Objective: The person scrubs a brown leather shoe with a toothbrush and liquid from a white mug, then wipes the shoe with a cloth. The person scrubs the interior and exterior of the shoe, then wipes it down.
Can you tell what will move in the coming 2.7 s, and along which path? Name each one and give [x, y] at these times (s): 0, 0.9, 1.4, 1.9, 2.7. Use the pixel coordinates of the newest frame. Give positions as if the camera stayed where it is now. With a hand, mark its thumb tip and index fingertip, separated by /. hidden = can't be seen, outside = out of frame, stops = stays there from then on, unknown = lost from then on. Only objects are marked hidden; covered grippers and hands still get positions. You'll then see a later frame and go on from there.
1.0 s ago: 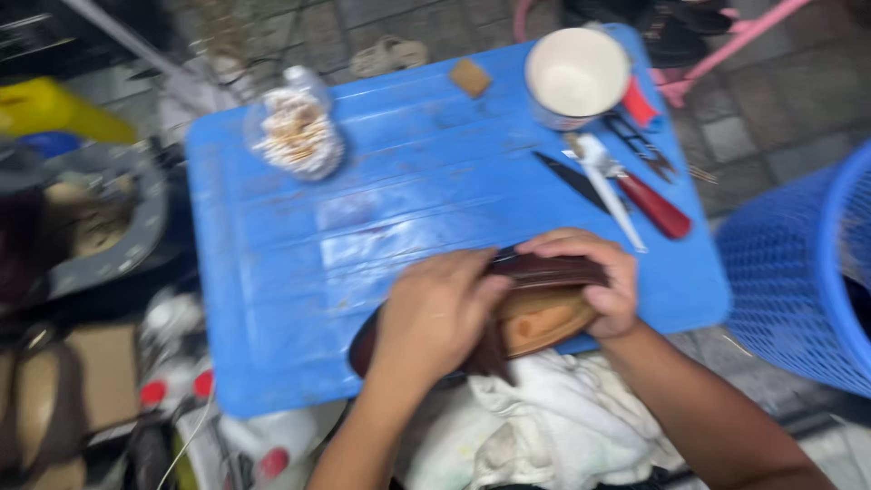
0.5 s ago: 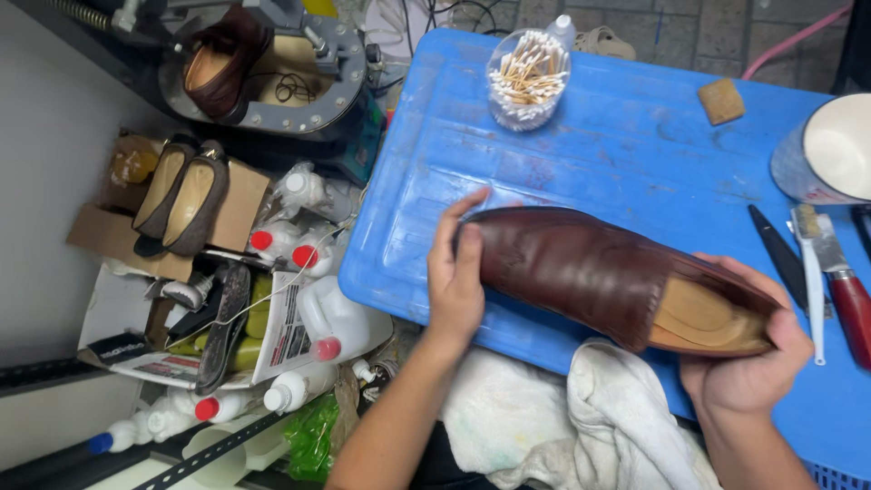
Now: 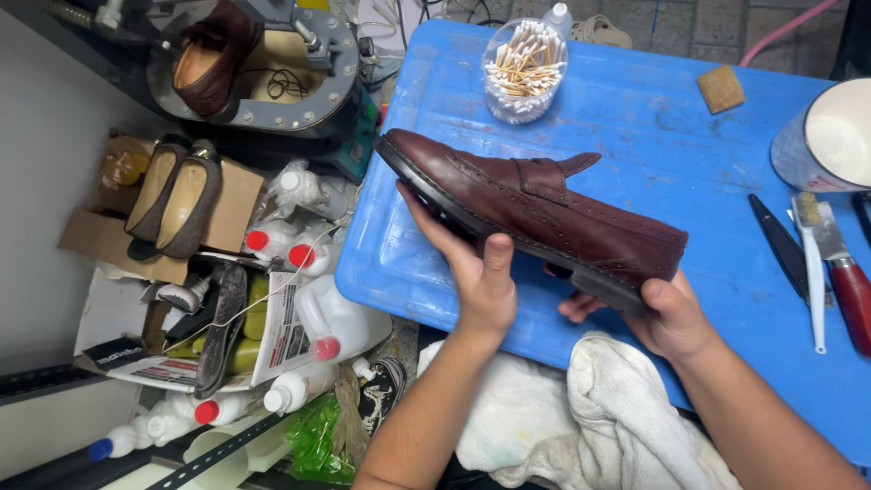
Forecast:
brown leather loafer: [538, 215] [422, 228] [288, 183] [257, 87] [274, 78]
left hand: [499, 241]/[406, 187] [454, 312]/[395, 230] [293, 258]/[281, 229] [228, 128]/[246, 119] [243, 129]/[193, 97]
right hand: [652, 286]/[586, 247] [506, 339]/[511, 229] [342, 288]/[305, 231] [341, 270]/[309, 226] [350, 261]/[315, 235]

